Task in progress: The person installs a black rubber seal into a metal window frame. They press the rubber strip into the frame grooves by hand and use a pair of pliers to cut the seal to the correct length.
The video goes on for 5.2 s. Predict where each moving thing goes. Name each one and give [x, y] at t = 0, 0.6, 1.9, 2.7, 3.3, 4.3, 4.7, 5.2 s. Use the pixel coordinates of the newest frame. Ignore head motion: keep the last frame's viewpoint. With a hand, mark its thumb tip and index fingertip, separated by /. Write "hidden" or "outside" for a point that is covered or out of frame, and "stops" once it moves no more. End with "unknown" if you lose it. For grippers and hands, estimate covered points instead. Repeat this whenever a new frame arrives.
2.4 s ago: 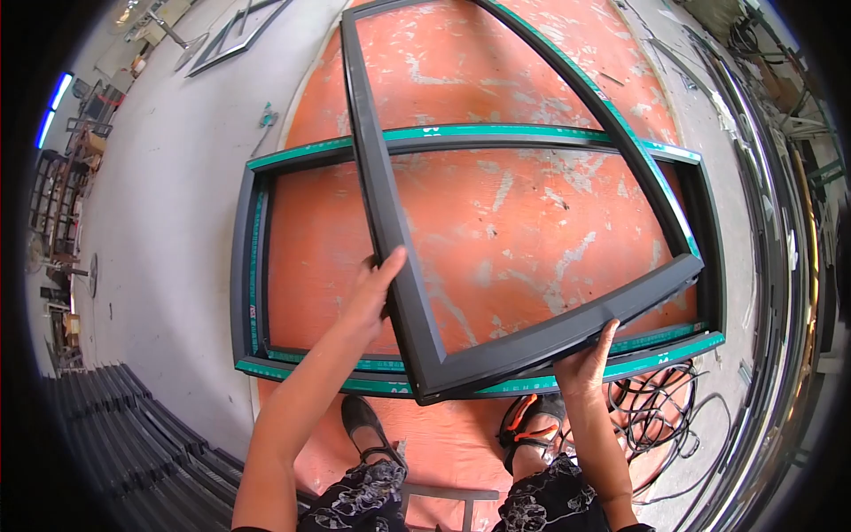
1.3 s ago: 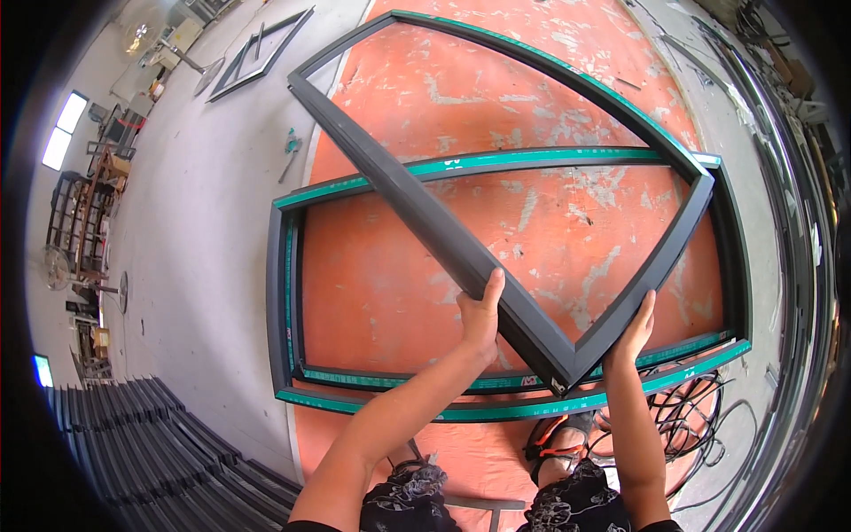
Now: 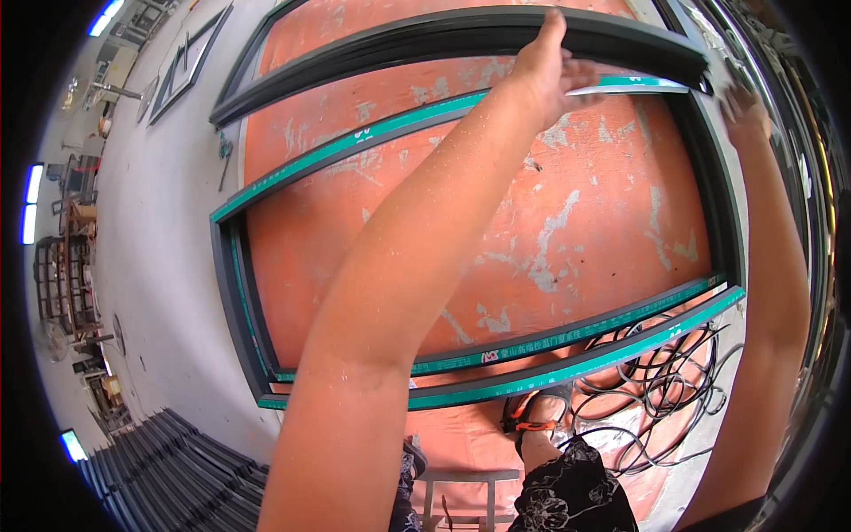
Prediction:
dark grey metal window frame: [465, 36] [313, 112] stops
metal window frame with green tape: [512, 386] [459, 393] [500, 307] [469, 339] [462, 345] stops
orange-handled pliers: [524, 416] [524, 416] [524, 416] [467, 415] [443, 331] [442, 408] [446, 413] [436, 417]
long black rubber seal strip: [658, 386] [658, 386] [644, 381] [602, 389] [424, 441] [402, 391] [418, 388] [420, 391]
left hand: [555, 22]/[586, 57] [349, 417]/[332, 389] [372, 384]/[347, 370] [367, 395]/[358, 381] [410, 416]/[417, 416] [400, 402]/[413, 409] [401, 410]/[409, 409] [399, 416]/[403, 409]
right hand: [740, 86]/[726, 85] [537, 393]/[539, 358] [593, 369]/[593, 360] [490, 417]/[484, 403] [439, 334]/[446, 326] [454, 419]/[438, 406] [454, 441]/[441, 410] [454, 434]/[432, 404]

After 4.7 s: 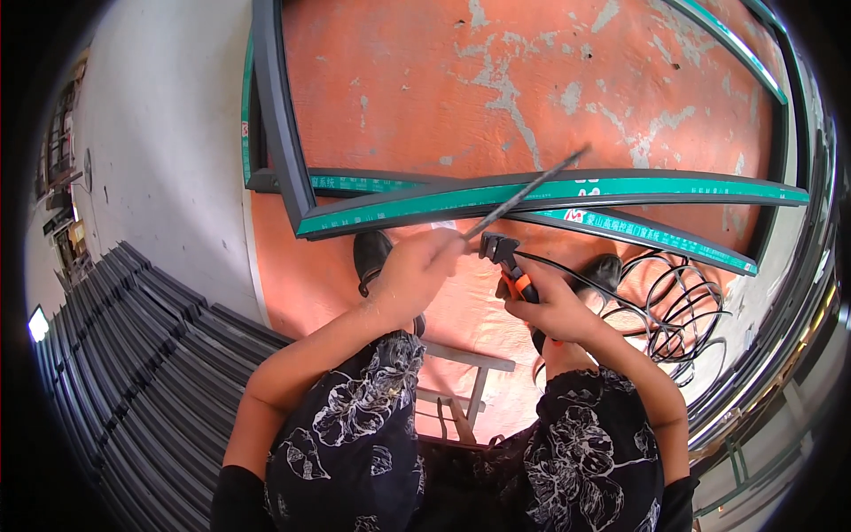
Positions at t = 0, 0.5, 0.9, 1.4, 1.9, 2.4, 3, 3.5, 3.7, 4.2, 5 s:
metal window frame with green tape: [572, 189] [572, 189] [572, 189] [572, 189] [567, 187] [645, 163] [648, 199] [660, 162] [662, 167] [654, 167] [654, 167]
orange-handled pliers: [513, 270] [500, 272] [499, 271] [505, 303] [524, 313] stops
long black rubber seal strip: [484, 226] [488, 230] [488, 228] [460, 239] [388, 255] [446, 253] [432, 252] [458, 258] [456, 256] [413, 256] [383, 286]
left hand: [457, 249]/[460, 252] [456, 257]/[459, 250] [456, 257]/[457, 252] [433, 244]/[436, 236] [320, 198]/[316, 187] [390, 170]/[386, 174] [352, 186]/[347, 179] [418, 170]/[411, 173] [445, 163]/[439, 168] [391, 214]/[416, 199] [347, 257]/[354, 246]
right hand: [509, 311]/[499, 264] [511, 301]/[496, 253] [511, 295]/[499, 250] [517, 316]/[509, 294] [562, 170]/[570, 149] [604, 139]/[617, 152] [573, 168]/[583, 184] [622, 131]/[628, 144] [651, 138]/[653, 147] [414, 288]/[422, 261] [417, 302]/[416, 300]

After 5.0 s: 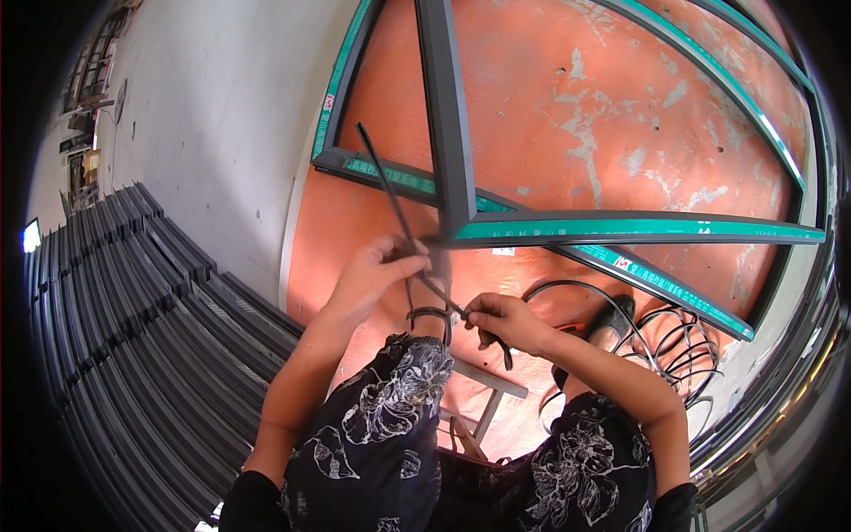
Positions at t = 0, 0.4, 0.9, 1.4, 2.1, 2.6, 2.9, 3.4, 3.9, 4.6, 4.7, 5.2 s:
long black rubber seal strip: [441, 294] [454, 267] [454, 267] [454, 269] [464, 287] stops
left hand: [418, 258]/[425, 249] [440, 225]/[434, 213] [439, 228]/[429, 218] [444, 227]/[442, 224] [448, 255]/[448, 251] [446, 232]/[450, 237] [445, 209]/[450, 218] [439, 188]/[445, 211] [438, 151]/[437, 153] [440, 173]/[438, 160] [438, 175]/[437, 162] [440, 203]/[437, 176]
right hand: [468, 316]/[464, 314] [467, 292]/[465, 291] [468, 290]/[465, 290] [466, 293]/[461, 294] [481, 309]/[478, 310] [479, 308]/[478, 311] [478, 310]/[476, 313] [479, 310]/[478, 312] stops

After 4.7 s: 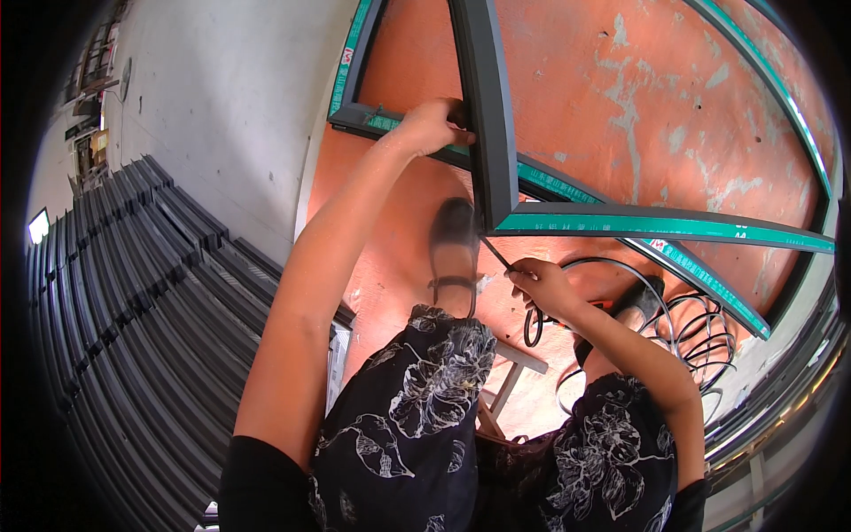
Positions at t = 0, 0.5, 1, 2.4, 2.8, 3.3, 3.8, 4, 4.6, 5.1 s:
metal window frame with green tape: [734, 230] [734, 230] [734, 230] [734, 230] [734, 230] [734, 230] [657, 239] [638, 230] [633, 228] [629, 227]
long black rubber seal strip: [496, 254] [498, 257] [498, 254] [509, 241] [514, 239] [529, 244] [595, 230] [588, 227] [590, 230] [598, 234]
left hand: [471, 138]/[470, 124] [473, 168]/[469, 138] [472, 89]/[469, 105] [477, 216]/[477, 218] [483, 235]/[484, 234] [485, 233]/[486, 231] [361, 161]/[364, 159] [372, 161]/[377, 158] [384, 160]/[392, 157] [410, 169]/[410, 164]
right hand: [511, 278]/[509, 280] [513, 278]/[510, 281] [513, 276]/[511, 278] [534, 255]/[536, 246] [540, 247]/[542, 240] [560, 269]/[562, 254] [705, 286]/[705, 277] [692, 282]/[692, 274] [685, 287]/[688, 275] [692, 289]/[695, 282]

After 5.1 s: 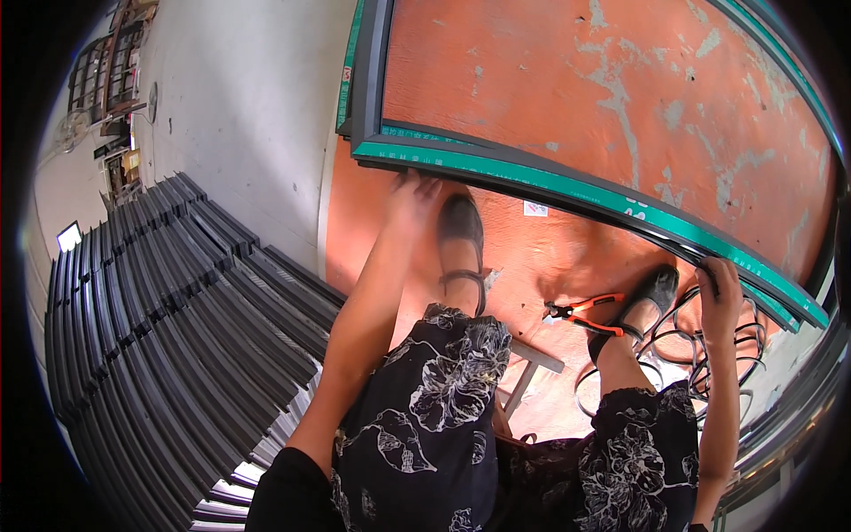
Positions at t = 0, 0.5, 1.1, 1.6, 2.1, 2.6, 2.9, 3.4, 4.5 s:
metal window frame with green tape: [633, 210] [631, 207] [627, 208] [624, 206] [621, 208] [617, 206] [623, 207] [625, 210] [586, 139]
long black rubber seal strip: [598, 218] [613, 217] [630, 229] [639, 231] [641, 235] [640, 234] [638, 233] [627, 229] [620, 185]
left hand: [415, 170]/[416, 165] [447, 176]/[444, 170] [476, 186]/[472, 181] [503, 192]/[501, 190] [525, 202]/[522, 196] [552, 207]/[554, 206] [513, 192]/[515, 193] [383, 166]/[385, 164] [380, 98]/[396, 98]
right hand: [705, 272]/[708, 265] [706, 273]/[708, 263] [706, 273]/[709, 263] [702, 273]/[705, 264] [702, 274]/[705, 266] [699, 272]/[702, 263] [702, 273]/[706, 265] [707, 279]/[710, 267] [704, 234]/[730, 220]

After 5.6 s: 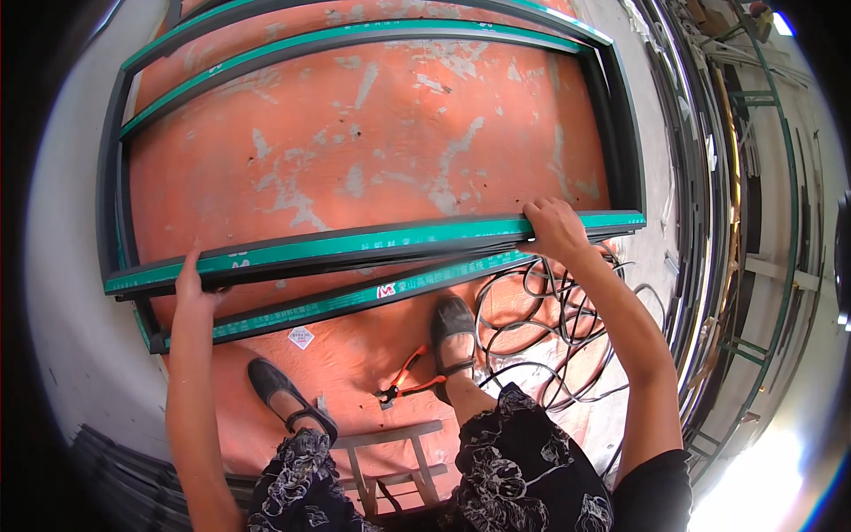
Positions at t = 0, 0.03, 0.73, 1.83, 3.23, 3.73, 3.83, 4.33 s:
metal window frame with green tape: [319, 249] [317, 250] [230, 272] [236, 267] stops
long black rubber seal strip: [412, 269] [410, 270] [302, 294] [302, 300] [311, 321] [320, 306] [320, 304] [329, 307]
left hand: [190, 243]/[203, 253] [188, 243]/[201, 253] [183, 293]/[196, 284] [166, 285]/[174, 279] [169, 282]/[178, 276] [177, 283]/[185, 279] [180, 286]/[189, 282] [191, 285]/[201, 279]
right hand: [521, 246]/[526, 219] [520, 249]/[526, 223] [439, 309]/[422, 296] [436, 318]/[434, 302] [532, 317]/[532, 316] [531, 304]/[530, 305] stops

